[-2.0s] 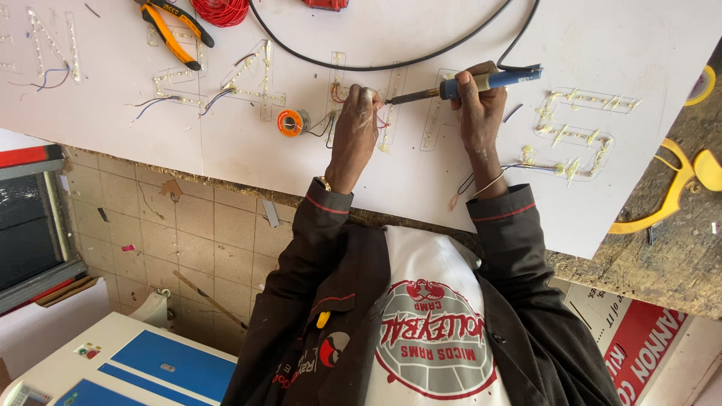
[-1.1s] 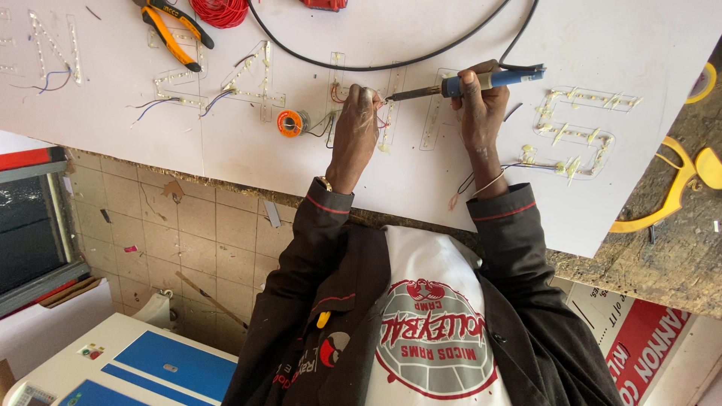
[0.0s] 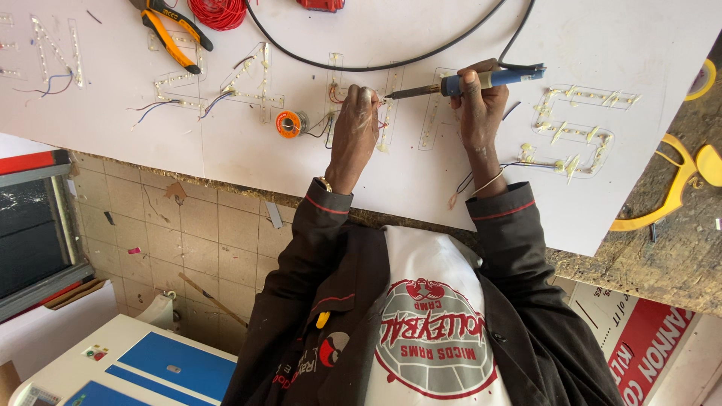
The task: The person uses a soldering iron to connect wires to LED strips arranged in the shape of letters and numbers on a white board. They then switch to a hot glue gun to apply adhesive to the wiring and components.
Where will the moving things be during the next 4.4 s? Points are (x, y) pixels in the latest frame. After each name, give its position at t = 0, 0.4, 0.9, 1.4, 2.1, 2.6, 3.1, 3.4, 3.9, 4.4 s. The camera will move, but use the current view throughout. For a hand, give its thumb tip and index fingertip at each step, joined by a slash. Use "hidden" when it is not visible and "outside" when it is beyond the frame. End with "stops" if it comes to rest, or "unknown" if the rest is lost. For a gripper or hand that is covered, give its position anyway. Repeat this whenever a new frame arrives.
blue-handled soldering iron: (453, 86) (463, 86) (528, 92) outside outside outside outside outside stops
left hand: (373, 104)/(374, 105) (363, 112)/(363, 106) (361, 141)/(360, 137) (381, 148)/(379, 145) (402, 125)/(404, 125) (377, 132)/(379, 132) (375, 134)/(377, 132) (371, 138)/(372, 132) (278, 162)/(282, 158) (314, 172)/(316, 164)
right hand: (469, 69)/(460, 79) (484, 68)/(466, 72) (526, 48)/(527, 67) unknown

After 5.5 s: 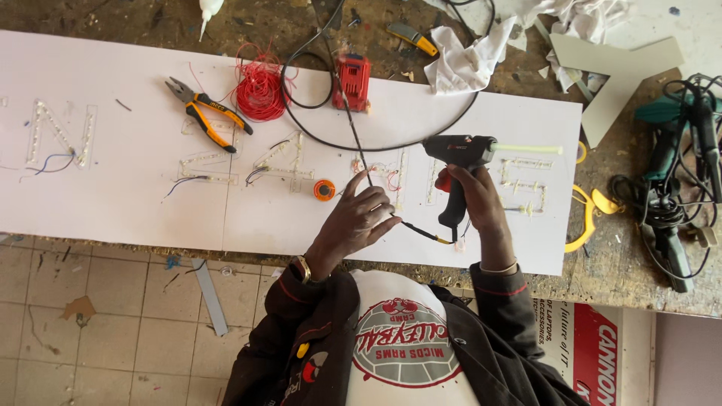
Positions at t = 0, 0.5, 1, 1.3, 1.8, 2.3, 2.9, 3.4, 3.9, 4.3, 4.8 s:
black hot glue gun with orange trigger: (460, 155) (445, 161) (384, 151) (376, 157) (374, 156) (374, 154) (368, 153) (371, 156) stops
left hand: (402, 221)/(393, 211) (418, 183)/(406, 166) (380, 178)/(370, 183) (374, 175)/(365, 171) (370, 176)/(361, 180) (371, 175)/(361, 186) (369, 176)/(357, 187) (369, 176)/(360, 184) (369, 175)/(360, 181) (371, 179)/(362, 184) (377, 174)/(360, 179)
right hand: (444, 165)/(435, 177) (416, 183)/(431, 166) (448, 200)/(445, 192) (428, 213)/(423, 207) (420, 212)/(416, 207) (410, 211)/(406, 196) (396, 206)/(391, 189) (398, 209)/(393, 202) stops

